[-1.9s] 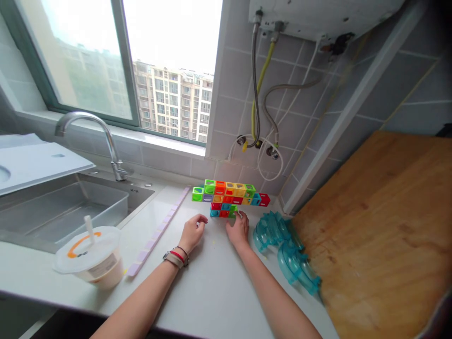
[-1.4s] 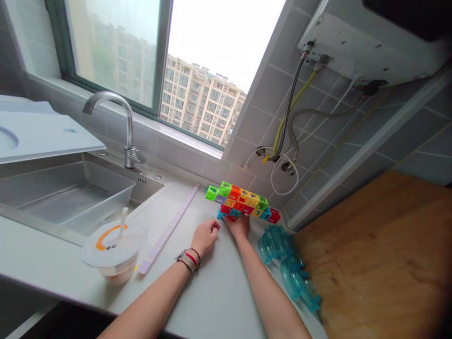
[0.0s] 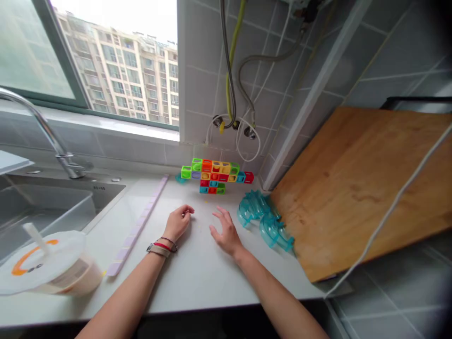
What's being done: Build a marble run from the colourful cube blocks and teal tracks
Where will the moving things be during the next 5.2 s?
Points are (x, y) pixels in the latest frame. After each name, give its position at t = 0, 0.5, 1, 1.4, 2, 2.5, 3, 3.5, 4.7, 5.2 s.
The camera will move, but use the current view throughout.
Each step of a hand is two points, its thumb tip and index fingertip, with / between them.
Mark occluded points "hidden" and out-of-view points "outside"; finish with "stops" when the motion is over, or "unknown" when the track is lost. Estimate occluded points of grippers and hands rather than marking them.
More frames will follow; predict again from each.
short teal track piece: (179, 179) (179, 179) (181, 185) (183, 192) (216, 224) (218, 225) (222, 197) (217, 160) stops
short teal track piece: (179, 179) (179, 179) (181, 186) (183, 192) (213, 222) (202, 212) (204, 214) (203, 214) (202, 210) (213, 202)
left hand: (189, 213)/(194, 213) (187, 202)/(188, 197) (190, 184)/(188, 181) (189, 195)/(185, 195) (212, 228)/(208, 228) (204, 214)/(205, 213) (202, 218)/(206, 216) (201, 219)/(205, 217) (202, 213)/(206, 213) (205, 216)/(207, 202)
right hand: (214, 228)/(213, 214) (212, 227)/(210, 224) (209, 228)/(210, 213) (215, 222)/(212, 217) (209, 233)/(213, 216) (217, 230)/(218, 218) (219, 202)/(220, 186) (218, 166)/(214, 155) (208, 180)/(205, 170) (217, 207)/(208, 194)

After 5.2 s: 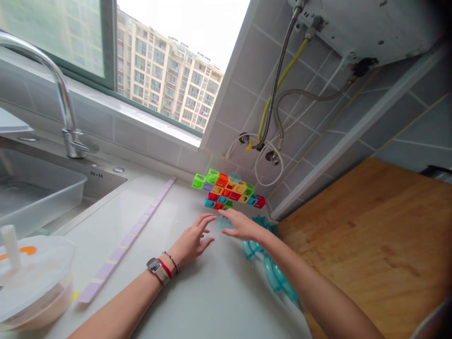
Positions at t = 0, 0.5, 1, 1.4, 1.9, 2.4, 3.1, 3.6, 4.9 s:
short teal track piece: (223, 223) (253, 182) stops
curved teal track: (251, 247) (251, 247) (251, 247) (251, 247) (251, 247) (251, 247) (246, 240) (222, 233) (237, 193)
curved teal track: (255, 246) (255, 246) (255, 246) (255, 246) (255, 246) (255, 246) (249, 238) (219, 232) (211, 235)
left hand: (211, 238)/(218, 222) (208, 235)/(212, 235) (209, 236)/(212, 236) (208, 236)/(211, 236) (209, 236)/(211, 236) (209, 235)/(212, 236) (216, 237)/(215, 239) (219, 228)/(224, 229) (209, 242)/(212, 232)
right hand: (226, 230)/(219, 212) (253, 191)/(248, 175) (253, 192)/(246, 175) (251, 190)/(247, 176) (252, 192)/(245, 176) (260, 182)/(261, 168) (249, 240)/(250, 245) (227, 241)/(228, 245) (226, 193)/(234, 197)

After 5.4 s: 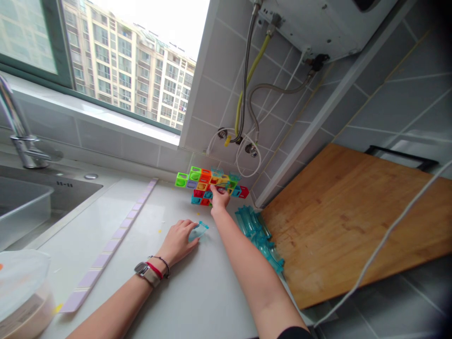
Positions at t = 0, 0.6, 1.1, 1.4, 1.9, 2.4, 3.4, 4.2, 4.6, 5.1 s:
curved teal track: (198, 230) (198, 231) (197, 228) (196, 222) (207, 225) (205, 223) (190, 174) (194, 174) stops
left hand: (197, 238)/(200, 227) (197, 238)/(200, 227) (198, 235)/(199, 225) (201, 228)/(199, 221) (203, 233)/(204, 223) (203, 229)/(197, 223) (195, 175)/(195, 173) (197, 172)/(195, 168) (201, 222)/(199, 217) (204, 226)/(205, 219)
right hand: (212, 186)/(218, 190) (213, 184)/(218, 191) (216, 190)/(219, 194) (210, 226)/(206, 229) (216, 225)/(213, 230) (217, 226)/(214, 228) (205, 234)/(201, 237) (202, 236)/(200, 239) (201, 234)/(198, 237) (240, 220)/(244, 217)

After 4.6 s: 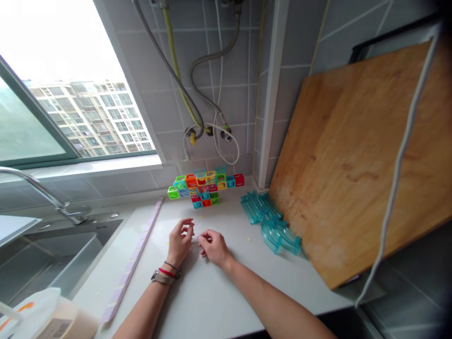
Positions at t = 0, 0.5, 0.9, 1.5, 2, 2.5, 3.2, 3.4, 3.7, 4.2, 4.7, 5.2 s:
straight teal track: (250, 209) (250, 210) (234, 210) (208, 234) (211, 233) (234, 208) (234, 188) (234, 187) (234, 185) stops
straight teal track: (254, 207) (251, 209) (235, 209) (206, 235) (207, 234) (192, 232) (191, 231) (191, 232) (191, 232) (190, 231) (208, 230) (210, 225)
left hand: (196, 225)/(194, 221) (199, 228)/(200, 221) (202, 229)/(204, 226) (206, 233)/(208, 228) (204, 230)/(207, 226) (195, 224)/(196, 225) (196, 222)/(196, 224) (196, 222)/(196, 223) (196, 222)/(197, 222) (193, 221)/(197, 220) (209, 239)/(208, 219) (207, 232)/(207, 224)
right hand: (197, 237)/(198, 240) (243, 208)/(247, 204) (233, 208)/(237, 214) (205, 233)/(208, 237) (208, 228)/(210, 230) (231, 209)/(234, 210) (230, 188)/(234, 190) (231, 187)/(233, 188) (230, 186)/(232, 189) (232, 192)/(230, 198) (200, 231)/(203, 229) (211, 219)/(214, 218)

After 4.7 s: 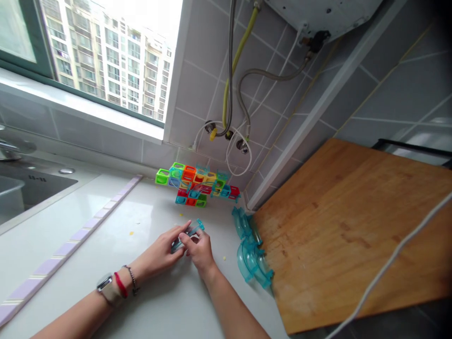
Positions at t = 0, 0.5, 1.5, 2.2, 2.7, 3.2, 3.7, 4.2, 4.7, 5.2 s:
straight teal track: (188, 235) (193, 229) (182, 241) (162, 159) (130, 162) (144, 202) (170, 203) (184, 204) stops
left hand: (189, 248)/(194, 224) (190, 238)/(190, 228) (180, 227)/(183, 221) (175, 224)/(178, 224) (176, 226)/(180, 227) (182, 244)/(185, 240) (186, 255)/(194, 247) (184, 250)/(186, 256) (186, 244)/(187, 249) (184, 237)/(184, 243)
right hand: (181, 235)/(182, 232) (199, 226)/(199, 224) (188, 235)/(183, 226) (170, 168)/(171, 151) (136, 171)/(139, 154) (145, 201)/(154, 202) (171, 200)/(172, 204) (183, 203)/(189, 206) (186, 201)/(196, 204) (190, 204)/(190, 208)

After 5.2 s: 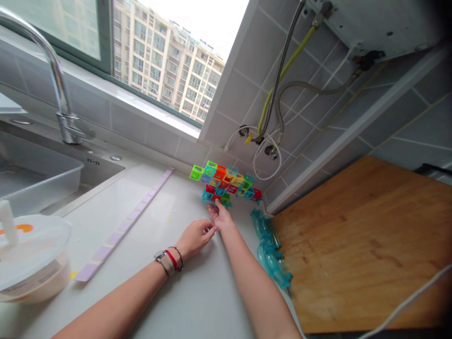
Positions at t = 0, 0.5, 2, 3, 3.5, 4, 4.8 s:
wavy teal track: (258, 226) (258, 226) (238, 222) (252, 166) (235, 167) (235, 164) (246, 189)
wavy teal track: (261, 226) (261, 226) (236, 222) (216, 225) (223, 229) (224, 234) (223, 245)
left hand: (216, 229)/(214, 235) (216, 230)/(215, 235) (226, 234)/(225, 226) (220, 227)/(218, 222) (217, 235)/(221, 226) (217, 241)/(222, 229) (216, 252)/(224, 240)
right hand: (217, 200)/(217, 203) (217, 197)/(215, 200) (243, 224)/(246, 229) (256, 174)/(256, 164) (237, 174)/(241, 171) (237, 173)/(240, 168) (246, 196)/(248, 190)

